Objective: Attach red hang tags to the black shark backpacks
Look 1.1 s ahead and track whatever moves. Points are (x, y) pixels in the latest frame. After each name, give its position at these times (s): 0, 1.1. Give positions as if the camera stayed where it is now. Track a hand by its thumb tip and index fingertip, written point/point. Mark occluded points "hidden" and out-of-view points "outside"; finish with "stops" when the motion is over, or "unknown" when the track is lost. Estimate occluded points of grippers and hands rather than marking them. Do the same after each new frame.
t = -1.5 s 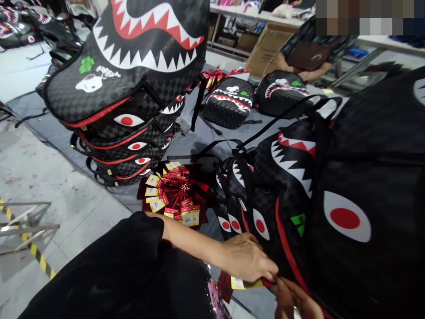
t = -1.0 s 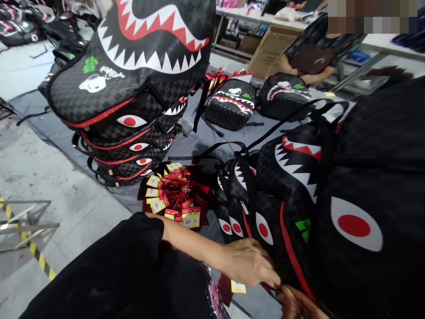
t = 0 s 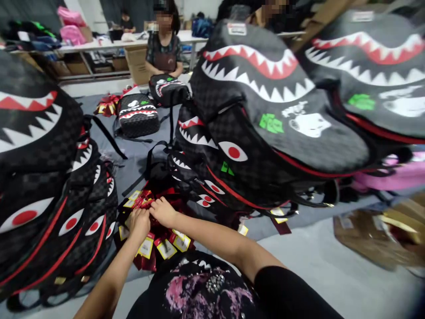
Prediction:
red hang tag with yellow label: (145, 206) (197, 226)
left hand: (145, 216)/(148, 217) (198, 193)/(199, 196)
right hand: (153, 214)/(152, 213) (268, 196)/(264, 188)

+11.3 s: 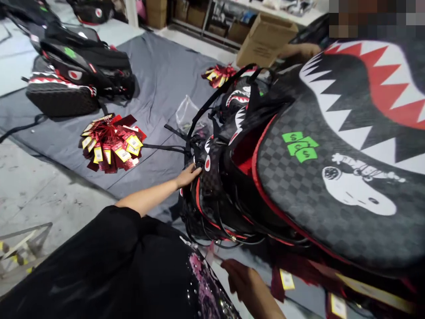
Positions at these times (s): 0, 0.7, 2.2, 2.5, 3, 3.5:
red hang tag with yellow label: (212, 257) (174, 254) (164, 209) (169, 204) (170, 211) (175, 214)
right hand: (225, 260)/(226, 277) (183, 225)/(186, 221) (185, 214)/(181, 212) (184, 212)/(180, 207) (185, 216)/(183, 216) (183, 217)/(179, 219)

